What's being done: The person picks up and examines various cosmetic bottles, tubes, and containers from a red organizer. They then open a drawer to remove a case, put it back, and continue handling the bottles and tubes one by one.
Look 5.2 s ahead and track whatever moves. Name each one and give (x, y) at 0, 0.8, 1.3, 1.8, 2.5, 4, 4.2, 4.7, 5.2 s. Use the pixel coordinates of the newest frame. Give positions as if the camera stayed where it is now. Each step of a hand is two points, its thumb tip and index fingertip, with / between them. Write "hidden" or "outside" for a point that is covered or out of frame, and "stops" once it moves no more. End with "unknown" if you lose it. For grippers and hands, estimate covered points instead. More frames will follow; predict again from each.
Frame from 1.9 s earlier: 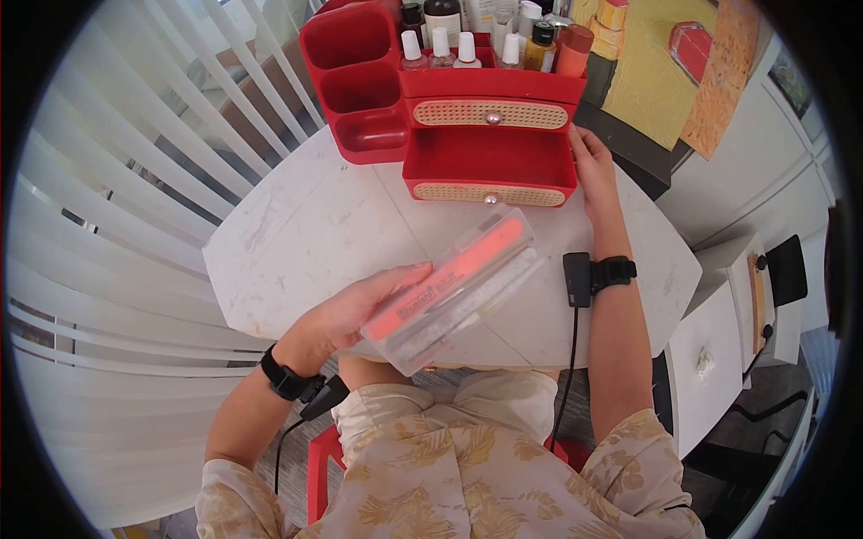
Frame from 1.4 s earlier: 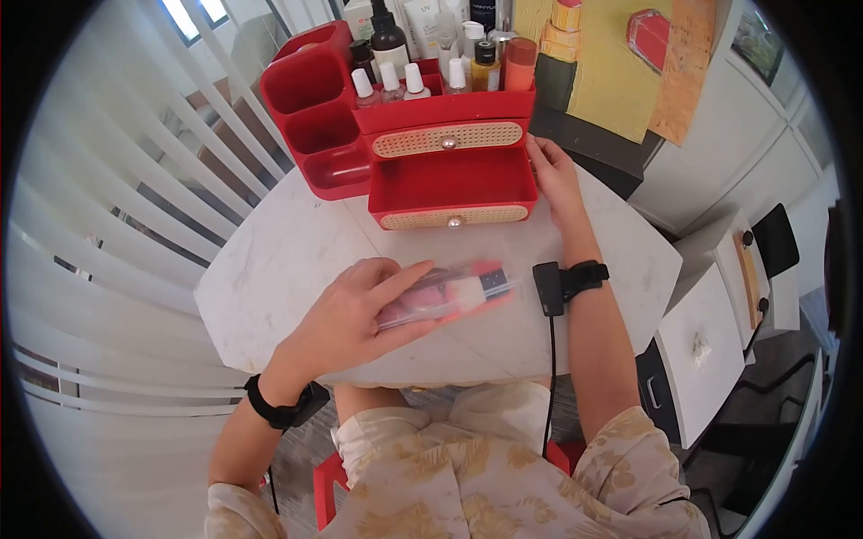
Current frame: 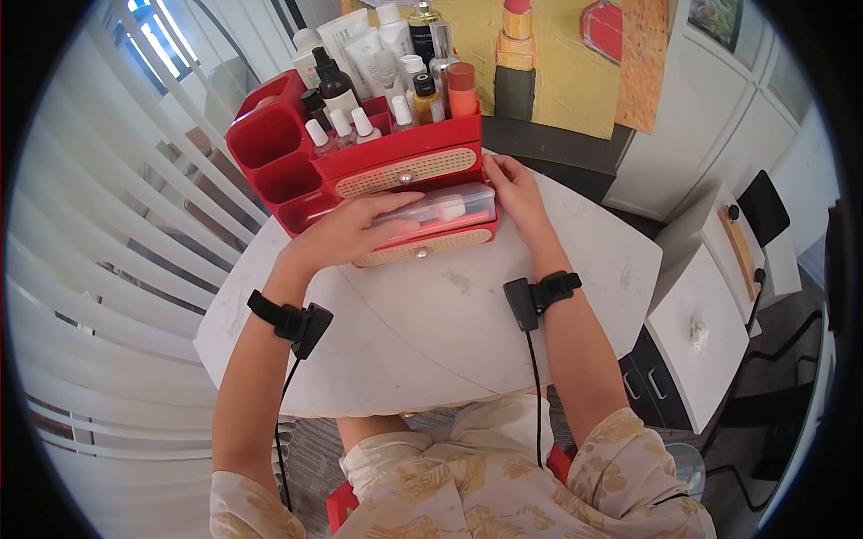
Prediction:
red drawer with woven front: (422, 247) (422, 247) (422, 247) (422, 247) (415, 196) (399, 197) stops
coral cosmetic bottle with brown cap: (462, 94) (462, 94) (462, 94) (462, 94) (462, 94) (458, 88) (455, 80) (469, 89) (364, 225)
left hand: (410, 225)/(419, 198) (414, 234)/(422, 201) (397, 233)/(404, 213) (438, 307)/(443, 295) (439, 239)/(441, 230) (321, 193)/(336, 216) (322, 192)/(335, 216) (321, 192)/(336, 214) (314, 198)/(345, 202)
right hand: (487, 155)/(479, 164) (487, 156)/(479, 164) (486, 154)/(479, 163) (486, 155)/(480, 164) (495, 150)/(489, 158) (452, 89)/(469, 71) (444, 89)/(461, 69) (468, 61)/(435, 73) (362, 185)/(340, 231)

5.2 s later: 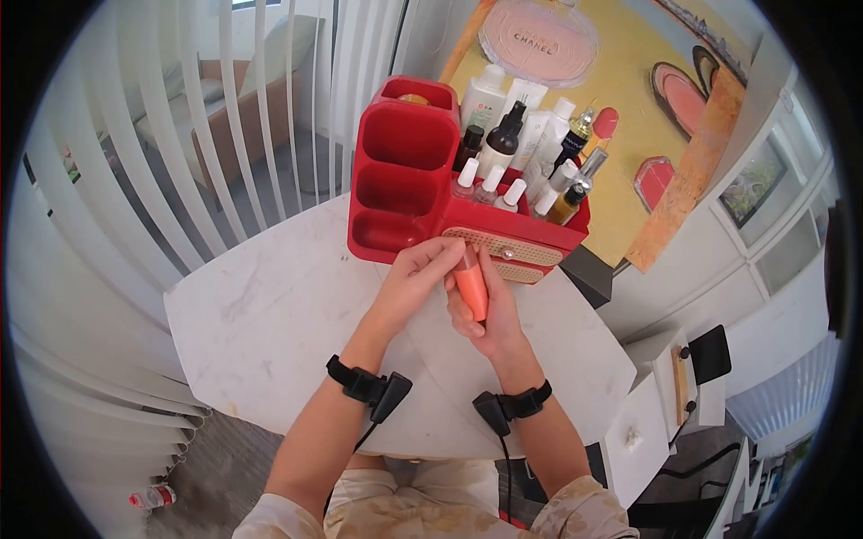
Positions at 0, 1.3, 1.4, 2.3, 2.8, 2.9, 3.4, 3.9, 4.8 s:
coral cosmetic bottle with brown cap: (471, 284) (447, 286) (448, 284) (455, 287) (457, 293) (461, 300) (596, 275) (574, 280) (561, 283)
left hand: (455, 242)/(468, 257) (434, 238)/(460, 251) (436, 237)/(459, 250) (441, 246)/(464, 252) (450, 246)/(471, 260) (458, 256)/(477, 269) (452, 245)/(477, 260) stops
right hand: (490, 250)/(450, 281) (470, 283)/(427, 289) (469, 282)/(428, 288) (481, 284)/(436, 290) (478, 275)/(436, 291) (484, 272)/(444, 293) (576, 259)/(576, 283) (571, 251)/(570, 260) (566, 255)/(564, 256)

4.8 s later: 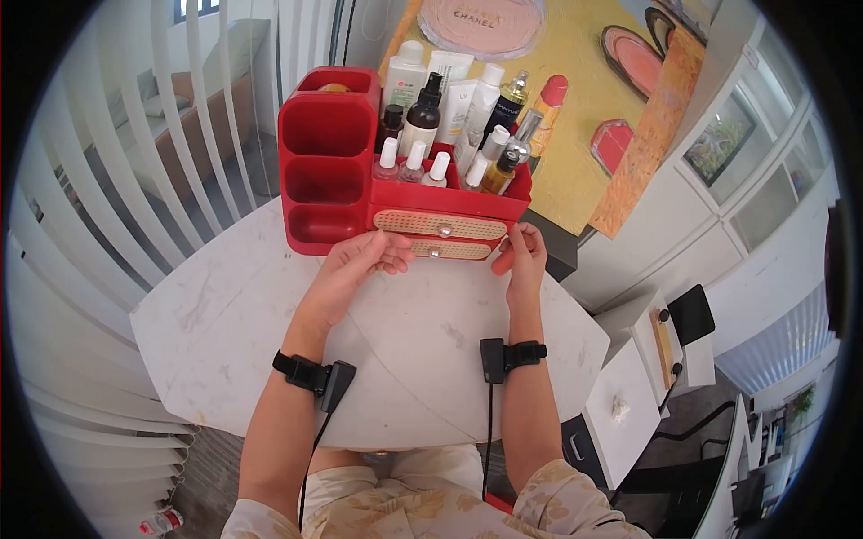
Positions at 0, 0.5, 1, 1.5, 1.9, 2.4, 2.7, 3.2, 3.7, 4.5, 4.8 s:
amber bottle with black cap: (500, 174) (500, 174) (518, 169) (407, 250) (387, 271) (378, 276) (375, 278) (370, 281) (370, 282) (374, 296) (420, 279)
left hand: (378, 231)/(408, 245) (377, 230)/(406, 245) (377, 228)/(407, 245) (369, 229)/(398, 237) (371, 236)/(384, 239) (378, 236)/(363, 245) (382, 235)/(361, 249) (379, 231)/(366, 250) (379, 231)/(372, 251) (373, 228)/(378, 266) (350, 213)/(373, 264)
right hand: (514, 226)/(512, 227) (538, 214)/(545, 212) (502, 183)/(513, 173) (426, 260)/(416, 222) (408, 266)/(384, 247) (394, 277)/(372, 265) (381, 286)/(365, 271) (384, 297)/(361, 283) (383, 300)/(363, 293) (376, 310)/(357, 290) (409, 298)/(407, 260)

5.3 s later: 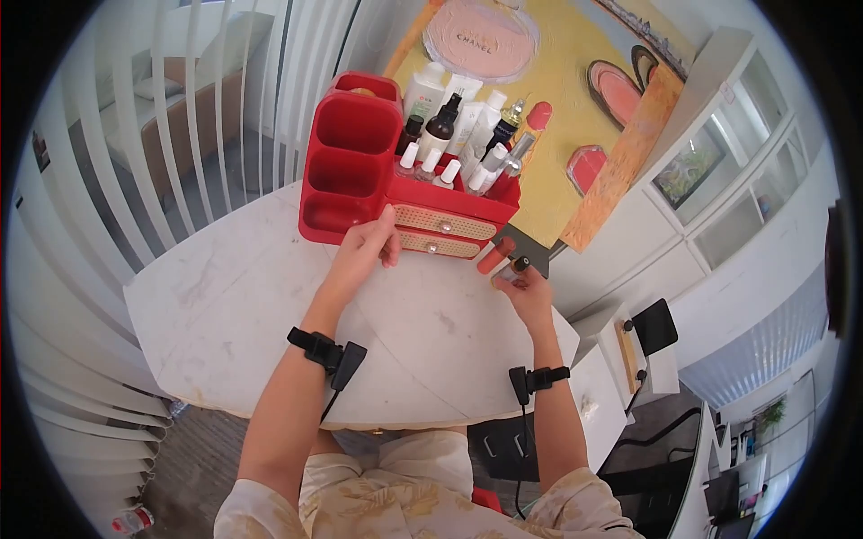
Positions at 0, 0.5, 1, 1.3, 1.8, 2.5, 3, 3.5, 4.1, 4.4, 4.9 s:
pale yellow nail polish with white cap: (473, 185) (473, 185) (473, 185) (474, 181) (490, 256) (469, 318) (470, 293) (469, 294) (466, 296) (461, 297) (452, 305)
right hand: (497, 279)/(510, 271) (495, 279)/(513, 265) (480, 214)/(490, 188) (466, 195)/(474, 175) (506, 253)/(504, 221) (485, 310)/(460, 301) (485, 285)/(459, 277) (488, 283)/(458, 278) (487, 284)/(458, 283) (483, 286)/(453, 281) (471, 295)/(444, 287)

